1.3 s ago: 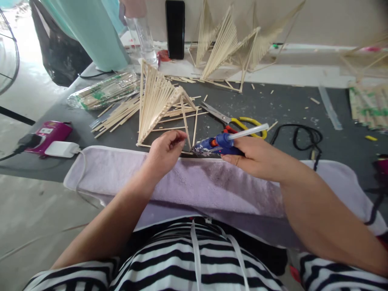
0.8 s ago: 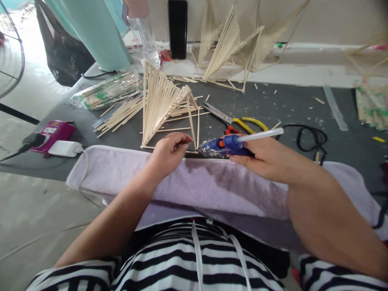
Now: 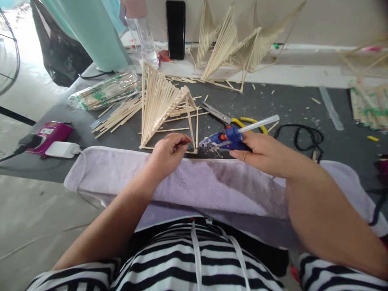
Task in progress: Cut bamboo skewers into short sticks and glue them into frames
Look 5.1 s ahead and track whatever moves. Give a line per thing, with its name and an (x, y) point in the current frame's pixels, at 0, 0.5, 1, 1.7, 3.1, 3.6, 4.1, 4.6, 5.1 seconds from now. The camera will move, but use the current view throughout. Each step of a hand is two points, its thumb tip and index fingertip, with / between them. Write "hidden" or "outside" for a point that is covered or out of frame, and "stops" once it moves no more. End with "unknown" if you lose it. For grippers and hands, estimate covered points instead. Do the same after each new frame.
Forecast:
twisted bamboo stick frame: (166, 108) (166, 108) (166, 104) (173, 56) (166, 42) (176, 89) (170, 107) stops
blue hot glue gun: (229, 139) (232, 133) (247, 120) (292, 100) hidden (291, 101) (240, 127) (227, 134) (227, 136)
left hand: (184, 147)/(191, 144) (187, 152)/(193, 146) (188, 148)/(186, 151) (185, 115)/(186, 108) (183, 91)/(178, 74) (194, 145)/(195, 136) (188, 150)/(193, 147) stops
right hand: (233, 152)/(219, 139) (232, 147)/(222, 137) (242, 135)/(234, 134) (265, 121)/(248, 116) unknown

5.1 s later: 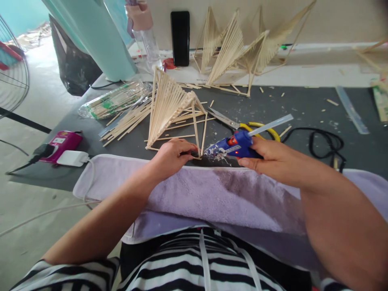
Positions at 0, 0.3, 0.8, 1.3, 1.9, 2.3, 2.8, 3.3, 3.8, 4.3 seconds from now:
blue hot glue gun: (236, 145) (237, 145) (237, 145) (235, 143) (248, 126) (258, 120) (261, 146) (250, 146) (257, 145) (257, 145)
left hand: (192, 156)/(200, 153) (192, 156)/(200, 154) (192, 157)/(200, 153) (191, 157)/(197, 157) (191, 157)/(196, 156) (190, 159)/(196, 155) (188, 160)/(194, 159) (185, 157)/(195, 158) stops
right hand: (237, 159)/(223, 145) (237, 162)/(224, 147) (238, 161)/(226, 150) (238, 159)/(226, 147) (254, 140)/(242, 135) (264, 134)/(258, 134) (255, 155)/(259, 158) (254, 150)/(264, 154) (200, 139)/(199, 128) (178, 111)/(190, 85)

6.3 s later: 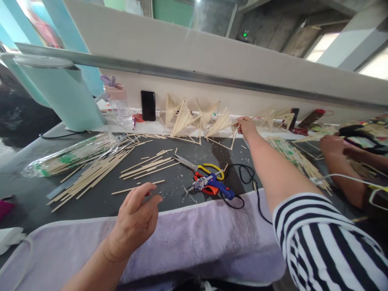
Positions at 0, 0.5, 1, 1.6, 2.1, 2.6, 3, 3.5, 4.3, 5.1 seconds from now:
left hand: (152, 203)/(162, 199) (152, 204)/(162, 199) (153, 204)/(163, 199) (154, 204)/(164, 199) (155, 203)/(165, 198) (154, 204)/(165, 199) (151, 202)/(163, 196) outside/(220, 287) outside (158, 175)/(162, 170)
right hand: (238, 120)/(237, 120) (234, 117)/(233, 116) (238, 133)/(235, 132) (229, 144)/(226, 143) (229, 147)/(227, 145) unknown

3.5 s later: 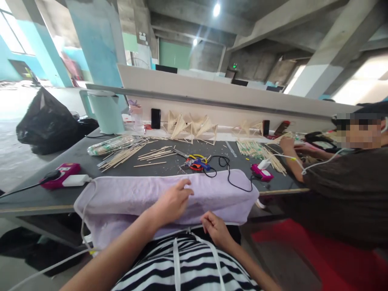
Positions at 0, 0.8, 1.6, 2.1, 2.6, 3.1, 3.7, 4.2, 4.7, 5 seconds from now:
blue hot glue gun: (198, 164) (198, 164) (199, 165) (196, 160) (203, 141) (202, 138) (209, 149) (210, 152) (210, 155) (210, 155)
bamboo skewer: (150, 164) (150, 164) (150, 164) hidden hidden hidden hidden hidden (183, 156) (181, 160)
bamboo skewer: hidden hidden hidden hidden hidden hidden hidden hidden (154, 145) (155, 157)
left hand: (185, 196)/(193, 195) (176, 229)/(184, 228) (164, 154)/(166, 153) (160, 162)/(161, 163) (158, 152)/(159, 153) (160, 153)/(161, 153) (153, 154)/(153, 154) (165, 152)/(166, 150) (158, 145)/(160, 144) (149, 141)/(155, 142)
right hand: (202, 219)/(202, 225) (199, 226)/(202, 233) (205, 170)/(204, 163) (199, 160)/(201, 163) (205, 144)/(205, 145) (199, 143)/(201, 142) (207, 152)/(207, 153) (200, 149)/(199, 148) (187, 147)/(185, 151) (183, 150)/(180, 152)

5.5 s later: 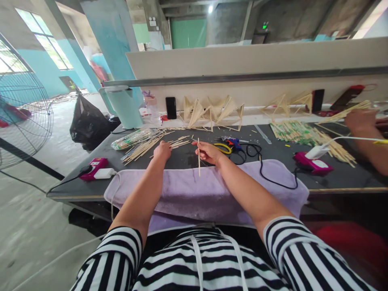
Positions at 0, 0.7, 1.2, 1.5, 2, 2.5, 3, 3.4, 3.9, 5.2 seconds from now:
bamboo skewer: (199, 157) (196, 157) (195, 154) (200, 147) (207, 141) stops
bamboo skewer: (175, 143) (171, 138) (189, 144) (195, 146) (201, 143) (202, 144) (200, 146) stops
left hand: (171, 147)/(171, 148) (167, 143)/(167, 143) (186, 146)/(189, 146) (196, 150)/(198, 151) (191, 153)/(192, 150) (192, 151)/(192, 152) (193, 152)/(193, 155) (194, 155)/(193, 155) (193, 152)/(192, 155) (196, 154)/(195, 159)
right hand: (197, 144)/(194, 144) (196, 147)/(193, 146) (196, 146)/(193, 143) (203, 138)/(205, 139) (214, 133)/(216, 135) (212, 134)/(214, 136) (209, 135)/(211, 138) (210, 136)/(210, 138) (210, 135)/(211, 138) (201, 142)/(202, 143)

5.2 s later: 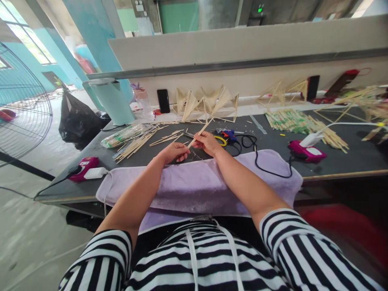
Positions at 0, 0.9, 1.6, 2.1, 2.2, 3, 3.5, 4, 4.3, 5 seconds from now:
red and yellow scissors: (216, 141) (216, 141) (216, 141) (216, 141) (216, 141) (203, 141) (204, 141) (204, 142) (204, 141) (201, 136)
bamboo skewer: (199, 134) (197, 137) (189, 138) (190, 136) (190, 136) (156, 126) (164, 131) stops
bamboo skewer: (194, 141) (192, 145) (187, 143) (188, 140) (188, 140) (154, 128) (163, 133) stops
left hand: (190, 148)/(189, 153) (188, 152)/(189, 156) (197, 127)/(198, 132) (194, 129)/(197, 136) (194, 129)/(196, 136) (162, 120)/(163, 124) (165, 131)/(166, 138) stops
right hand: (194, 136)/(195, 137) (193, 137)/(195, 138) (184, 143)/(186, 145) (181, 144)/(184, 150) (181, 144)/(183, 150) (210, 140)/(208, 137) (208, 147)/(207, 140) (207, 147)/(206, 139) (207, 146)/(206, 139) (203, 138)/(202, 135)

